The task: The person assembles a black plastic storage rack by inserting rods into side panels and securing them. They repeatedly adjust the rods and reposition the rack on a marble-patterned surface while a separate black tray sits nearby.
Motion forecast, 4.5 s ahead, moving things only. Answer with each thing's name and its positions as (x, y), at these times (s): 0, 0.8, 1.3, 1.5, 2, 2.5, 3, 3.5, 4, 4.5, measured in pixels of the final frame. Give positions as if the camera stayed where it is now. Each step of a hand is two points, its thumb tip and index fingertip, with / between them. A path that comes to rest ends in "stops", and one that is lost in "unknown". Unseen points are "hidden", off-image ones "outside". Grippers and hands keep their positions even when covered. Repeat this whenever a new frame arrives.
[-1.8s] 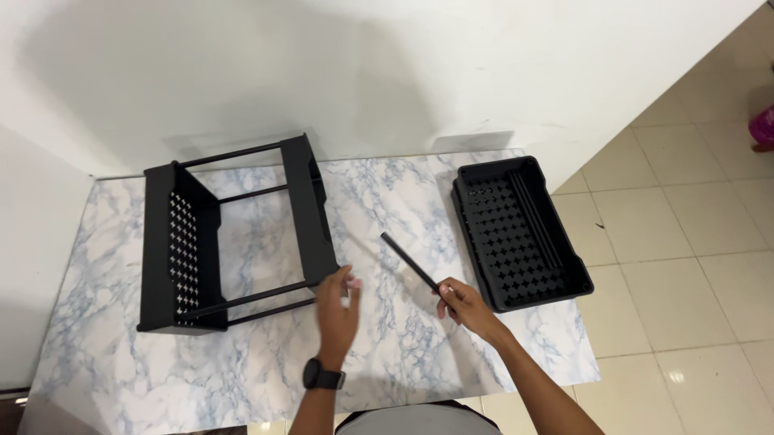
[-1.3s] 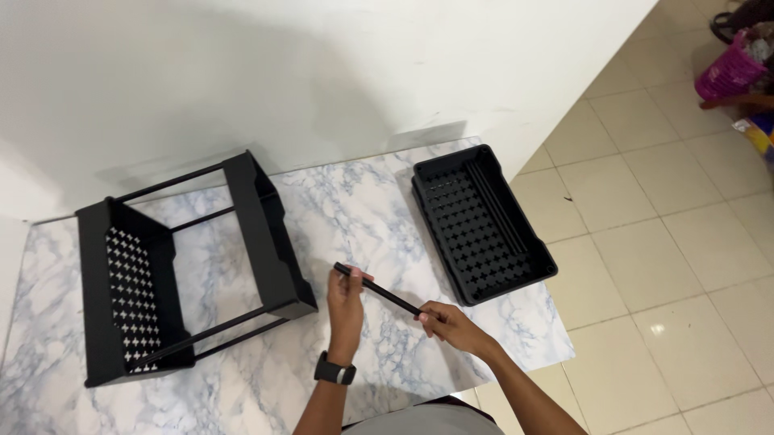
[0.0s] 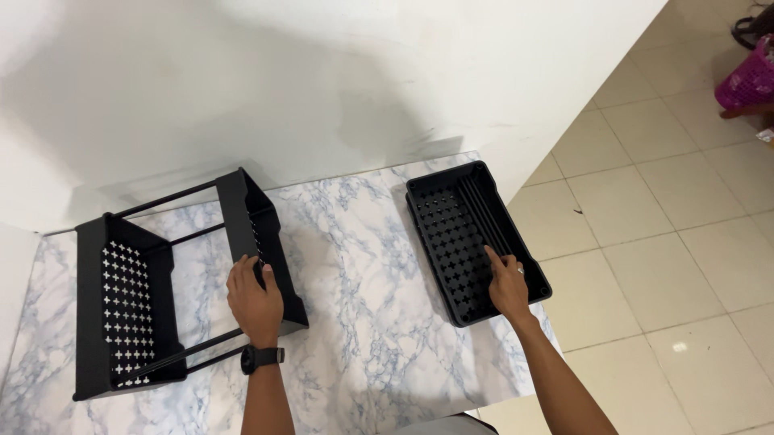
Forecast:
left hand: (268, 268)/(255, 259) (268, 268)/(256, 260) (267, 268)/(256, 260) (268, 268)/(256, 260) (266, 268)/(254, 259) (265, 268)/(253, 260) (260, 268)/(253, 262) (265, 283)/(255, 268) (166, 351)/(171, 338) (136, 390)/(103, 392)
right hand: (496, 271)/(486, 248) (491, 254)/(488, 232) (496, 266)/(497, 240) (497, 265)/(500, 237) (495, 265)/(487, 235) (492, 262)/(491, 237) (470, 260)/(475, 234) (399, 281)/(398, 260) (317, 323)/(315, 302) (289, 338)/(291, 313)

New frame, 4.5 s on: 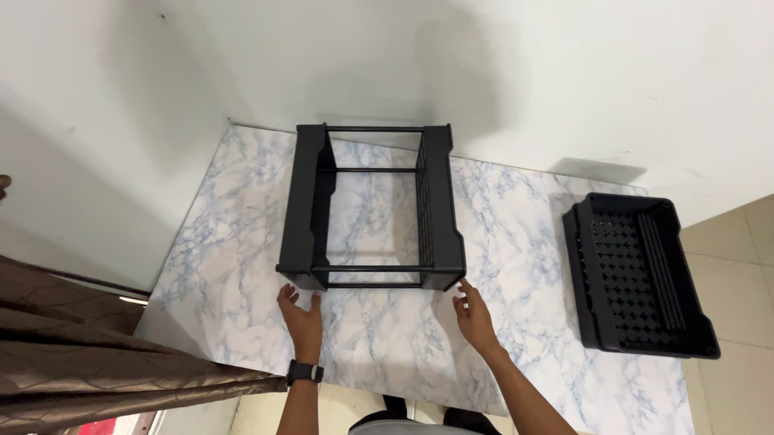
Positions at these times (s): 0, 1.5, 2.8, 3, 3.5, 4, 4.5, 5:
black plastic storage rack: (373, 208) (401, 227) (404, 217) (402, 214) (402, 214) (411, 214) stops
left hand: (318, 291)/(288, 282) (326, 228)/(284, 220) (361, 189)/(350, 176) (454, 242)/(448, 223) (484, 263)/(478, 241) (492, 263)/(476, 247) (493, 265)/(475, 250) (491, 268)/(472, 254)
right hand: (454, 297)/(460, 275) (522, 250)/(508, 252) (510, 231)/(515, 213) (514, 232)/(516, 213) (511, 232)/(510, 218) (516, 234)/(511, 221) stops

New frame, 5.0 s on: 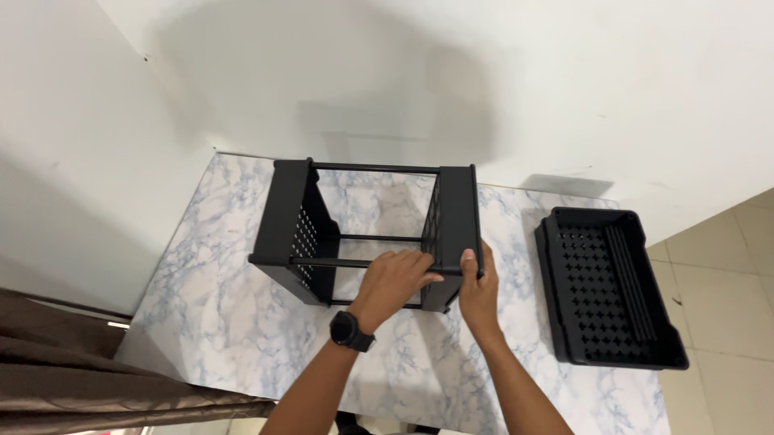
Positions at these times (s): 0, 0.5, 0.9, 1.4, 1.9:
left hand: (441, 282)/(423, 268) (432, 276)/(422, 264) (426, 275)/(429, 258) (436, 280)/(423, 263) (436, 279)/(424, 261)

